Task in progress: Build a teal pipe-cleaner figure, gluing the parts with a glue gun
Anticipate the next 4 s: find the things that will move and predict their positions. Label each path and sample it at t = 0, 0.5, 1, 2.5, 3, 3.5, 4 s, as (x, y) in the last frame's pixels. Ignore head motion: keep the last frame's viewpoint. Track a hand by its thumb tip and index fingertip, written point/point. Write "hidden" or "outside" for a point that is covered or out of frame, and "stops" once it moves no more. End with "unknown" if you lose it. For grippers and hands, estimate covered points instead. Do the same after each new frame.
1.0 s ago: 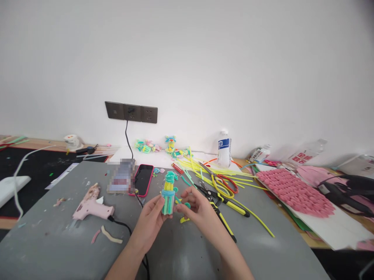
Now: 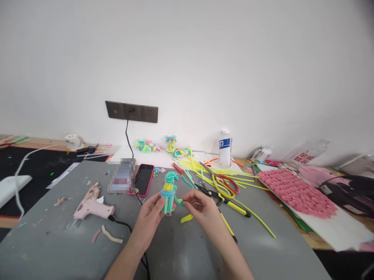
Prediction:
teal and yellow pipe-cleaner figure: (169, 194) (172, 196) (174, 199) (175, 202) (177, 203) stops
small looped teal pipe-cleaner piece: (183, 203) (192, 178) (183, 181) (188, 187) (191, 189) (193, 190) (194, 193)
left hand: (165, 197)/(172, 195) (168, 198)/(175, 205) (170, 200)/(176, 208) (172, 203)/(178, 200) (173, 206)/(178, 199) (173, 207)/(179, 200) (173, 209)/(179, 201)
right hand: (183, 202)/(185, 203) (199, 181)/(200, 182) (194, 182)/(191, 185) (186, 189)/(187, 185) (188, 192)/(190, 191) (188, 191)/(192, 195) (188, 193)/(193, 197)

